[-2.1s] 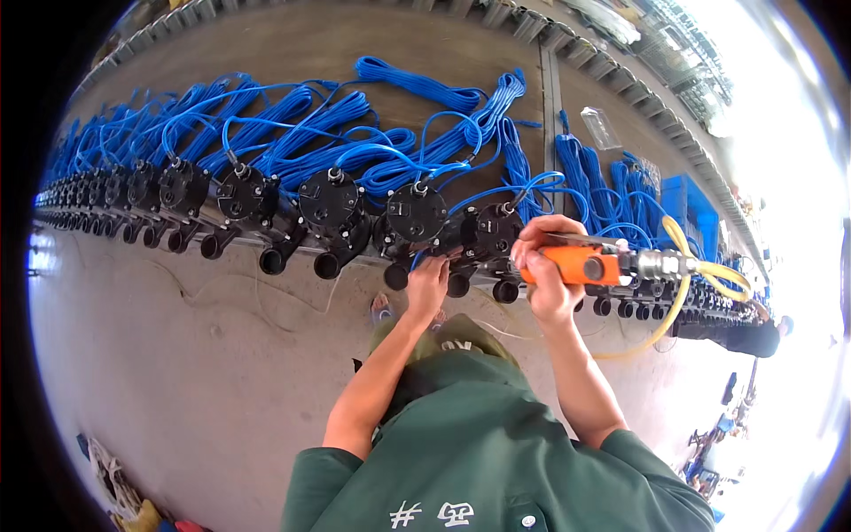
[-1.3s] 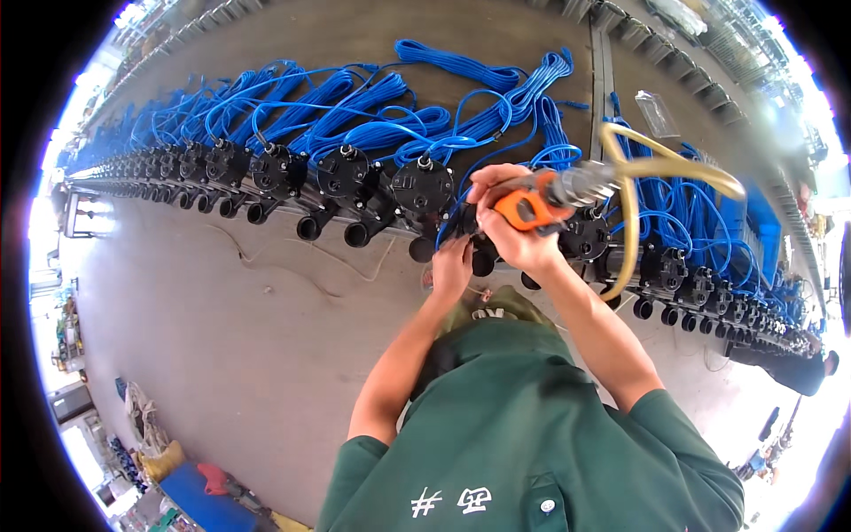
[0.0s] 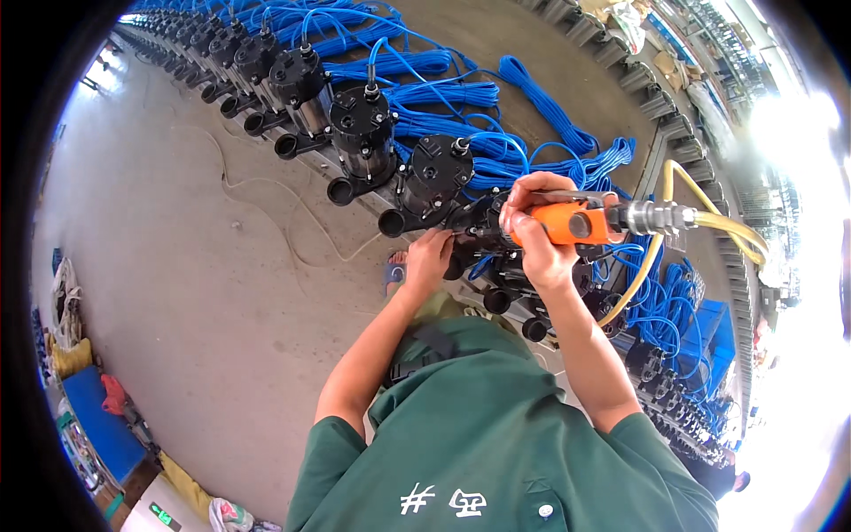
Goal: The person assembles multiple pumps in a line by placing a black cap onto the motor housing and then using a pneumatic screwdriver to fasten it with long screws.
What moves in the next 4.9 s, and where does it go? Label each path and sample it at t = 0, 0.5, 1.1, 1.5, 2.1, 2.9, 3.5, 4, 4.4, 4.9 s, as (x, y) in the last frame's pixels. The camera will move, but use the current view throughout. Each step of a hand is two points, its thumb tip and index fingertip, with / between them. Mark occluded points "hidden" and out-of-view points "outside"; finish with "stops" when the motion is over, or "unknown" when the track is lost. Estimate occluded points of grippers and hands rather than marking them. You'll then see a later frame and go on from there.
orange pneumatic screwdriver: (569, 223) (529, 210) (658, 264) (654, 255) (633, 229) (637, 222) (678, 195) (602, 169) (567, 185) (584, 189)
left hand: (451, 240)/(451, 233) (450, 242)/(451, 233) (495, 165)/(498, 170) (496, 233)/(497, 234) (491, 232)/(492, 235) (500, 242)/(499, 236) (463, 220)/(464, 219) (464, 217)/(465, 218) (470, 208)/(468, 208) (424, 127)/(428, 130)
right hand: (516, 216)/(525, 182) (481, 211)/(481, 180) (617, 238)/(636, 224) (617, 239)/(636, 240) (594, 213)/(614, 211) (605, 217)/(624, 204) (639, 203)/(663, 182) (553, 168)/(579, 152) (528, 169)/(542, 159) (536, 163)/(553, 141)

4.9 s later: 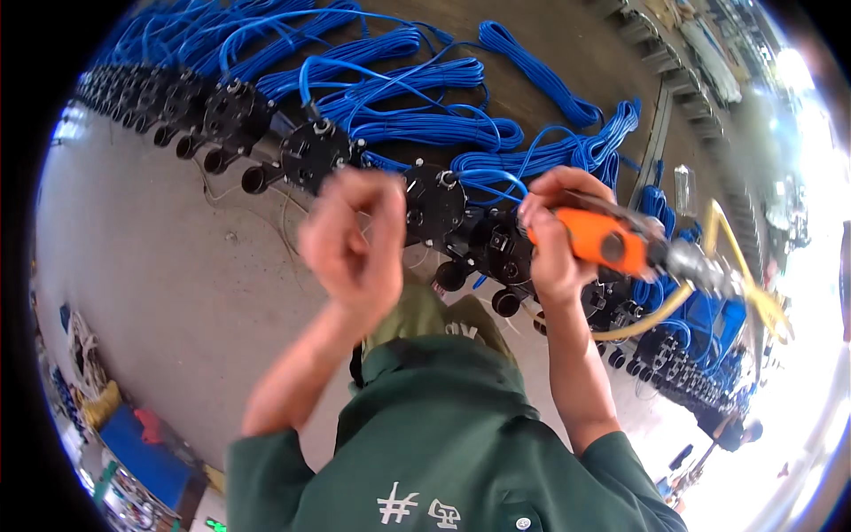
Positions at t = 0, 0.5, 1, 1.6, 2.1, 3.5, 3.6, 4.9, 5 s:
orange pneumatic screwdriver: (597, 239) (550, 266) (638, 333) (642, 311) (638, 310) (615, 218) (620, 220) (656, 402) (659, 405)
left hand: (390, 191)/(396, 194) (498, 266)/(453, 229) (495, 267)/(507, 266) (489, 259)/(500, 253) (487, 260)/(499, 257) (491, 264)/(461, 207) (489, 266)/(464, 208) (489, 240)/(507, 227) (495, 246)/(512, 232)
right hand: (538, 206)/(559, 175) (490, 262)/(493, 238) (592, 314)/(608, 275) (600, 295)/(614, 256) (595, 293)/(610, 253) (585, 218)/(597, 204) (587, 217)/(600, 201) (640, 384)/(665, 371) (645, 387)/(670, 375)

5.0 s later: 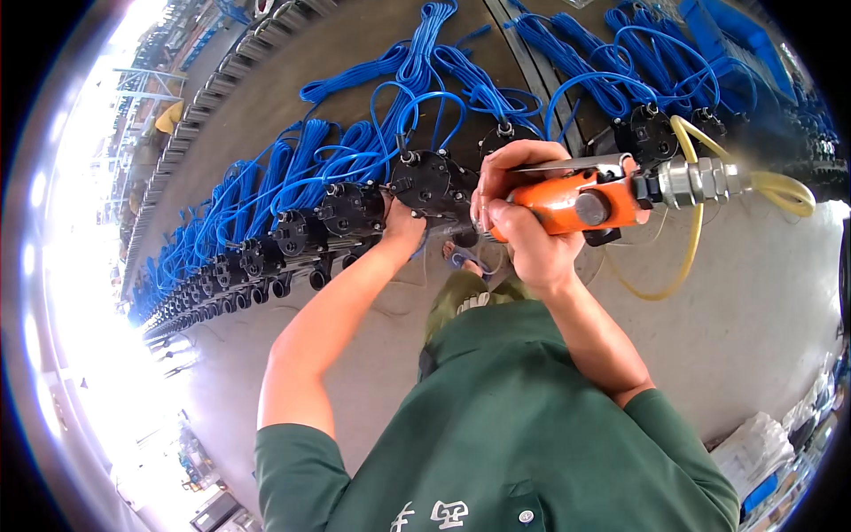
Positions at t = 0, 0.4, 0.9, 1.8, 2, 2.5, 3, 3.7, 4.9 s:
orange pneumatic screwdriver: (574, 203) (588, 179) (521, 157) (522, 138) (462, 102) (354, 85) (353, 147) (364, 154) (450, 93)
left hand: (426, 202)/(430, 180) (418, 214)/(427, 190) (454, 254)/(446, 245) (448, 171)/(470, 169) (452, 170)/(469, 168) (432, 196)/(440, 192) (434, 194)/(435, 192) (430, 194)/(430, 191) (409, 237)/(414, 232)
right hand: (492, 204)/(497, 157) (520, 177)/(519, 128) (457, 166)/(451, 123) (477, 149)/(499, 122) (445, 122)/(472, 97) (362, 128)/(377, 90) (364, 153)/(360, 132) (368, 157)/(356, 133) (444, 118)/(400, 50)

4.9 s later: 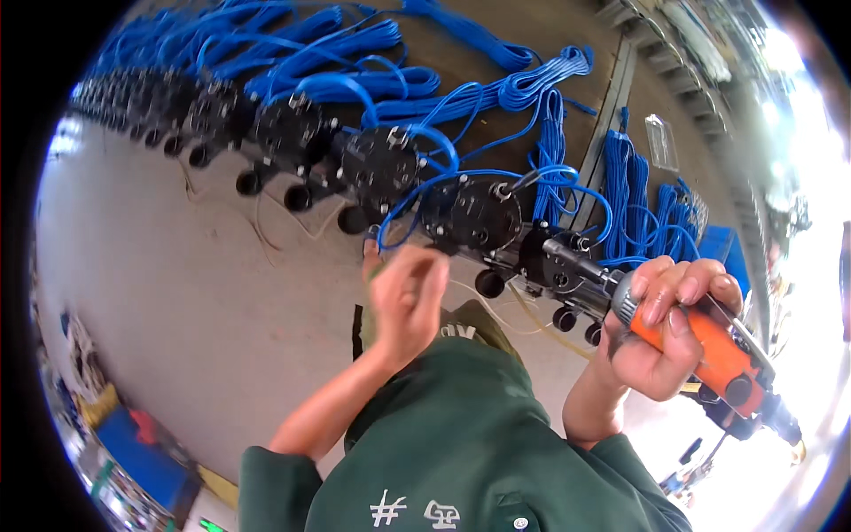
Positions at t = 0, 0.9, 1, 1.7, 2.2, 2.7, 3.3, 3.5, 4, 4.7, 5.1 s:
orange pneumatic screwdriver: (709, 348) (630, 297) (614, 285) (589, 264) (527, 223) (522, 230) (552, 150) (631, 201) (592, 184) (642, 279) (594, 273)
left hand: (433, 255)/(439, 253) (480, 243)/(489, 239) (478, 243)/(488, 239) (480, 246)/(432, 198) (479, 246)/(441, 197) (481, 248)/(449, 193) (479, 249)/(459, 185) (477, 247)/(455, 184) (463, 233)/(445, 206) (482, 251)/(480, 246) (479, 254)/(477, 248)
right hand: (671, 317)/(717, 265) (579, 272)/(597, 234) (562, 263)/(578, 230) (542, 248)/(550, 216) (468, 215)/(467, 177) (463, 223)/(467, 189) (496, 142)/(504, 107) (563, 172)/(577, 120) (556, 181)/(563, 167) (598, 269)/(616, 239) (559, 277)/(564, 258)

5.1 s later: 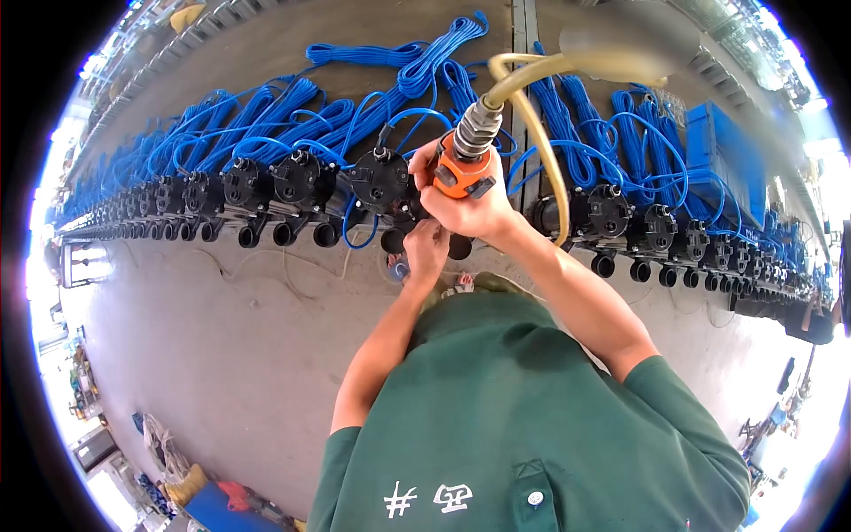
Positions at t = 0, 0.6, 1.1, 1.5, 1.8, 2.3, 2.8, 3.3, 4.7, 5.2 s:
orange pneumatic screwdriver: (463, 170) (440, 171) (611, 167) (661, 190) (637, 158) (584, 134) (563, 150) (551, 70) (617, 175) (579, 180)
left hand: (444, 227)/(440, 223) (440, 226)/(436, 222) (414, 196)/(411, 189) (472, 162)/(475, 161) (477, 193)/(481, 197) (477, 195)/(481, 202) (487, 142)/(494, 138) (443, 203)/(448, 202) (434, 230)/(442, 227) (490, 220)/(497, 217)
right hand: (429, 189)/(420, 171) (420, 192)/(413, 177) (536, 157)/(536, 114) (615, 177)/(630, 163) (590, 153)/(613, 151) (544, 134)/(567, 124) (526, 145)/(546, 132) (513, 98)/(546, 86) (567, 180)/(575, 132) (546, 189)/(532, 149)

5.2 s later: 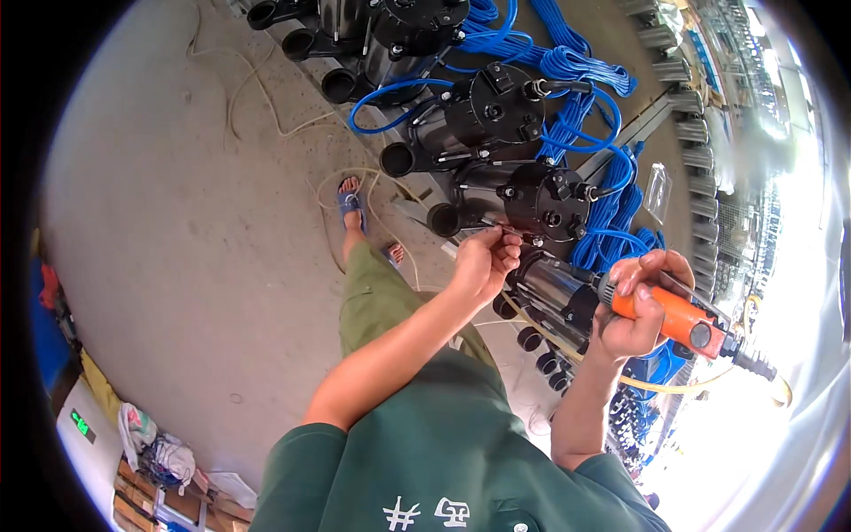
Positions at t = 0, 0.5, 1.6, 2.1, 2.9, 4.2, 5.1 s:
orange pneumatic screwdriver: (678, 318) (661, 305) (701, 211) (691, 179) (695, 174) (665, 160) (753, 470)
left hand: (494, 227)/(504, 232) (491, 229)/(504, 234) (503, 233)/(490, 156) (498, 232)/(507, 159) (513, 231)/(493, 160) (511, 247)/(507, 153) (488, 242)/(483, 192)
right hand: (645, 293)/(666, 255) (618, 273)/(642, 251) (646, 168)/(661, 132) (638, 138)/(650, 120) (673, 162)/(691, 144) (619, 137)/(637, 123) (739, 460)/(770, 439)

